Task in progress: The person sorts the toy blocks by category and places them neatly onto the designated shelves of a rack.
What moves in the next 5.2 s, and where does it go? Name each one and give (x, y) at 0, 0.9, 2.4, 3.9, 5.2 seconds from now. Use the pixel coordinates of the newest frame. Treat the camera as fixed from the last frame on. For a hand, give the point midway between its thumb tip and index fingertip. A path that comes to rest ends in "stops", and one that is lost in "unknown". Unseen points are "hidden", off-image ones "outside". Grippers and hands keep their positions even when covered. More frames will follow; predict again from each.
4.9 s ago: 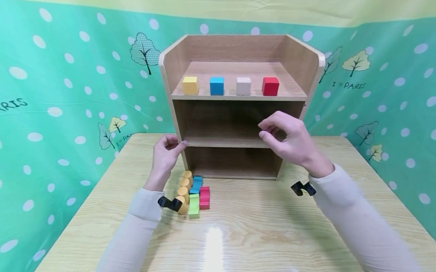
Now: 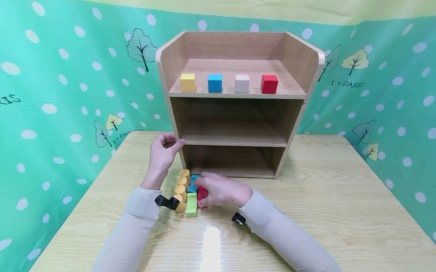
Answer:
red arch block: (202, 196) (205, 194) (206, 195) (207, 192) (208, 188)
right hand: (193, 198) (197, 198) (203, 197) (203, 195) (204, 190)

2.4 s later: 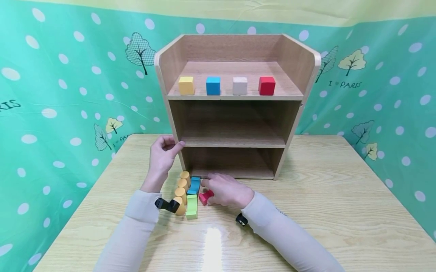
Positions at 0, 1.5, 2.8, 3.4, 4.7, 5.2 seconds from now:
red arch block: (206, 196) (207, 194) (207, 189) (207, 184) (201, 159) (198, 145)
right hand: (203, 198) (203, 197) (203, 192) (202, 188) (196, 163) (193, 149)

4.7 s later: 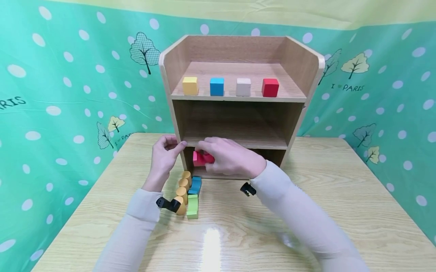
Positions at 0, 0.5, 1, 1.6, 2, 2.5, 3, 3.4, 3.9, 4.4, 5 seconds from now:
red arch block: (203, 159) (201, 145) (199, 139) stops
right hand: (199, 163) (195, 149) (193, 142) (192, 140) (192, 140) (192, 137) (197, 135) (202, 137) (204, 146) (202, 159) (198, 171)

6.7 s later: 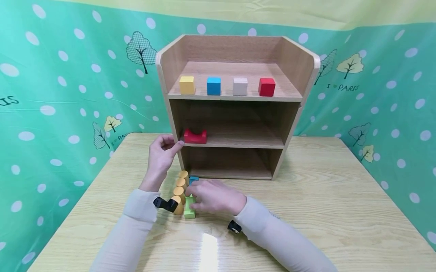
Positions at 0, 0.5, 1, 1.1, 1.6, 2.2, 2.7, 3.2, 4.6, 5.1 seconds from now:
light green arch block: (189, 207) (189, 208) (189, 208) (188, 208) (193, 208) (193, 206) (195, 205) (198, 203) (203, 194) (204, 188)
right hand: (185, 204) (184, 209) (185, 214) (186, 215) (196, 215) (197, 214) (197, 209) (199, 206) (202, 197) (201, 191)

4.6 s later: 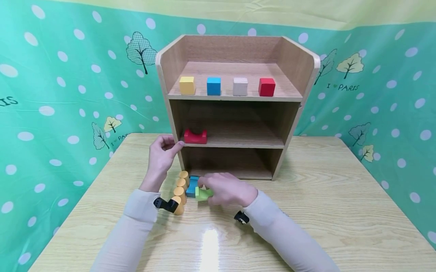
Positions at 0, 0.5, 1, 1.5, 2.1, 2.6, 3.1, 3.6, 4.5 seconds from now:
light green arch block: (204, 194) (205, 188) (209, 178) (215, 164) (219, 149) (221, 138) stops
right hand: (202, 197) (201, 191) (206, 180) (211, 166) (215, 150) (216, 140) (215, 138) (216, 139) (225, 138)

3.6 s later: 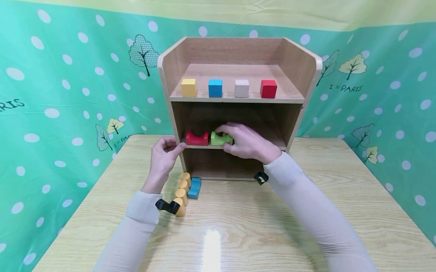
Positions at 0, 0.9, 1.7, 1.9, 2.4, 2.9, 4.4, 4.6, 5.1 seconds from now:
right hand: (217, 140) (226, 139) (231, 147) (229, 150) (219, 160) (211, 168) (195, 181) (194, 184) (191, 185)

